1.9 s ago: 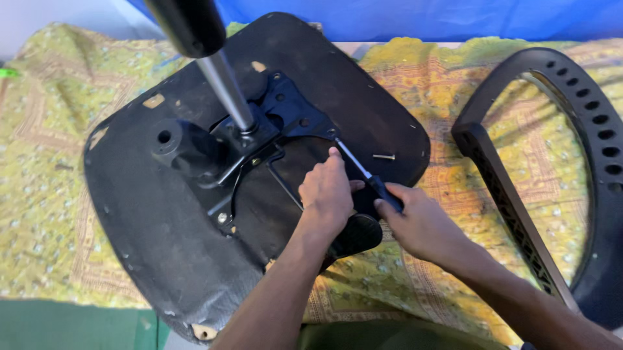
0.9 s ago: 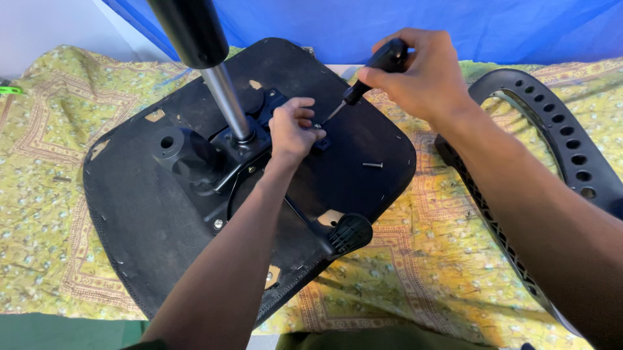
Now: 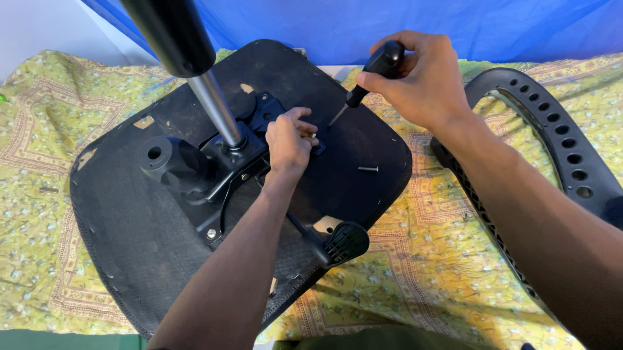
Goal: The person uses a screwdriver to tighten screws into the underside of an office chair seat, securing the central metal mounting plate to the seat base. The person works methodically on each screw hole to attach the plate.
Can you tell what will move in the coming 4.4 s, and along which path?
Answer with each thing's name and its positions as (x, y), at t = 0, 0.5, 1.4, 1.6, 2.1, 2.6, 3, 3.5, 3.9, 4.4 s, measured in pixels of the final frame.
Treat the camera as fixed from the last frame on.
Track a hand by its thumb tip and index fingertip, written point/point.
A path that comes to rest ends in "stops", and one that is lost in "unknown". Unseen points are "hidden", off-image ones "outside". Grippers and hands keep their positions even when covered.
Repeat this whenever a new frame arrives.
black-handled screwdriver: (360, 91) (346, 96) (317, 93) (317, 90) (310, 92) (312, 88) (312, 90) (312, 92) (304, 89) (290, 93)
left hand: (307, 138)/(307, 109) (315, 145)/(289, 96) (322, 149)/(305, 113) (324, 143)/(320, 133) (321, 144)/(322, 133) (319, 143)/(321, 135) (318, 142)/(323, 137) (326, 142)/(324, 136) (317, 140)/(319, 134) (313, 141)/(317, 135)
right hand: (363, 78)/(375, 57) (350, 78)/(362, 60) (331, 80)/(315, 45) (322, 77)/(325, 45) (316, 68)/(312, 31) (320, 48)/(313, 11) (316, 57)/(299, 13) (305, 57)/(310, 16) (302, 67)/(314, 25) (306, 75)/(281, 41)

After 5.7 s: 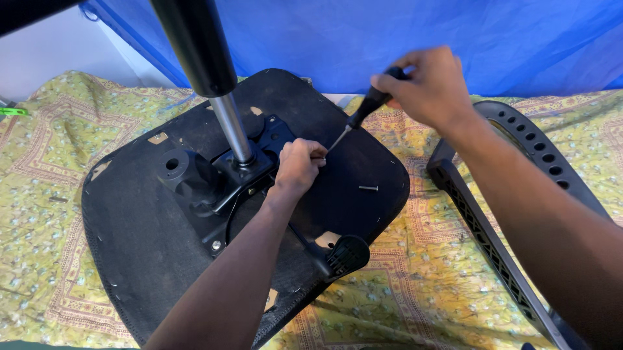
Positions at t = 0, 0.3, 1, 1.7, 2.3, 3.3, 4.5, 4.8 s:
black-handled screwdriver: (363, 111) (375, 141) (375, 120) stops
silver screw: (323, 157) (322, 159) (320, 162) (317, 162) (315, 163) (323, 156) (325, 171) (325, 171)
left hand: (321, 162)/(327, 152) (317, 161)/(324, 151) (319, 167)/(303, 142) (314, 171)/(302, 138) (317, 176)/(298, 131) (308, 177)/(303, 130) (228, 91)/(178, 98) (246, 96)/(242, 122)
right hand: (378, 79)/(389, 76) (396, 134)/(402, 131) (328, 165)/(321, 157) (321, 165)/(329, 164) (320, 166)/(314, 162) (325, 153)/(324, 153) (307, 177)/(325, 160) (308, 175)/(322, 156)

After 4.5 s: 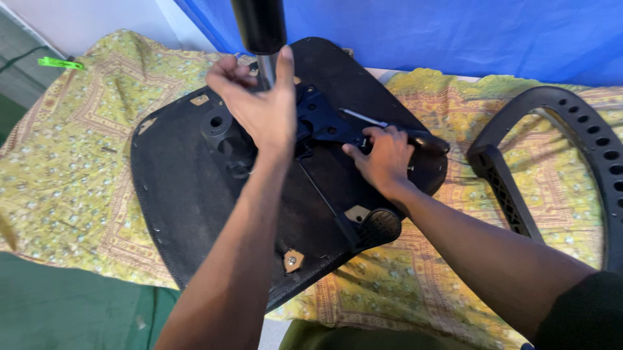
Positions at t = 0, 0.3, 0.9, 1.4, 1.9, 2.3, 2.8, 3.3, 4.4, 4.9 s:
black-handled screwdriver: (399, 130) (399, 130) (399, 130) (399, 130) (399, 130) (399, 130) (399, 130) (399, 130) (427, 85) (431, 70)
silver screw: (365, 142) (365, 142) (365, 142) (365, 142) (365, 142) (365, 142) (370, 156) (364, 145) stops
left hand: (285, 49)/(233, 54) (300, 57)/(292, 85) (289, 58)/(285, 85) (293, 71)/(281, 85) (294, 72)/(298, 86) (296, 75)/(299, 89) (361, 146)/(359, 137) (352, 150)/(351, 145) (366, 147)/(362, 140) (370, 146)/(366, 140)
right hand: (348, 151)/(368, 134) (349, 149)/(365, 130) (349, 145)/(363, 130) (384, 122)/(398, 109) (424, 143)/(433, 141) (424, 152)/(437, 147) (372, 165)/(373, 150) (368, 143)/(366, 145) (449, 110)/(462, 84) (440, 88)/(455, 77)

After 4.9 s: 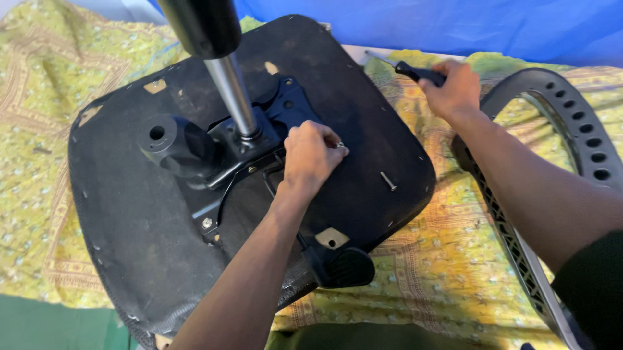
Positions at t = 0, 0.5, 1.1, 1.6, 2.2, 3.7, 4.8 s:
black-handled screwdriver: (409, 71) (418, 60) (389, 70) (365, 88) (363, 86) (357, 89) (347, 96)
right hand: (420, 80)/(436, 68) (424, 24)/(448, 12) (384, 50)/(415, 22) (349, 68)/(384, 39) (347, 65)/(383, 35) (342, 73)/outside (327, 80)/(349, 19)

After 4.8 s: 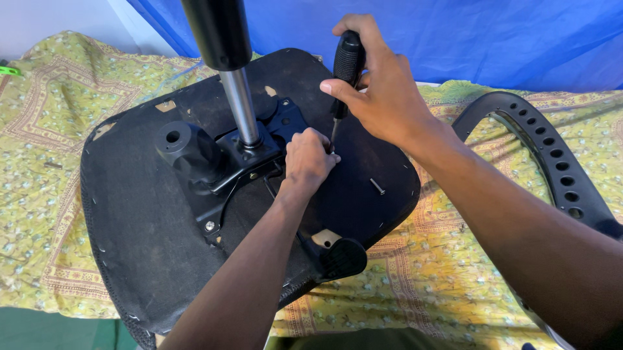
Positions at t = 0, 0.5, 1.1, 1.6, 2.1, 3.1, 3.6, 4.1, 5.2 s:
black-handled screwdriver: (342, 97) (350, 91) (352, 91) (353, 90) (345, 94) (350, 96) stops
right hand: (324, 84)/(342, 31) (330, 75)/(352, 22) (335, 72)/(357, 23) (334, 72)/(357, 22) (333, 71)/(335, 34) (339, 79)/(341, 55) (350, 94)/(338, 62) (331, 84)/(333, 61) (360, 93)/(339, 68)

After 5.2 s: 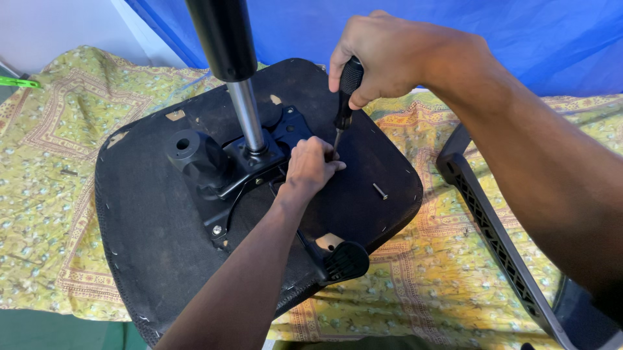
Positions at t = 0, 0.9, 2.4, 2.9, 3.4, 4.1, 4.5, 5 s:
black-handled screwdriver: (344, 112) (373, 113) (343, 146) stops
left hand: (341, 166)/(336, 161) (333, 167)/(338, 144) (334, 184)/(319, 127) (334, 185)/(317, 120) (329, 175)/(316, 119) (331, 176)/(315, 116) (328, 179)/(315, 117) (323, 176)/(314, 117)
right hand: (358, 106)/(338, 84) (389, 103)/(395, 89) (342, 171)/(335, 170) (340, 170)/(336, 168) (331, 173)/(340, 172) (337, 174)/(338, 167) (336, 172)/(338, 170) (329, 174)/(338, 170)

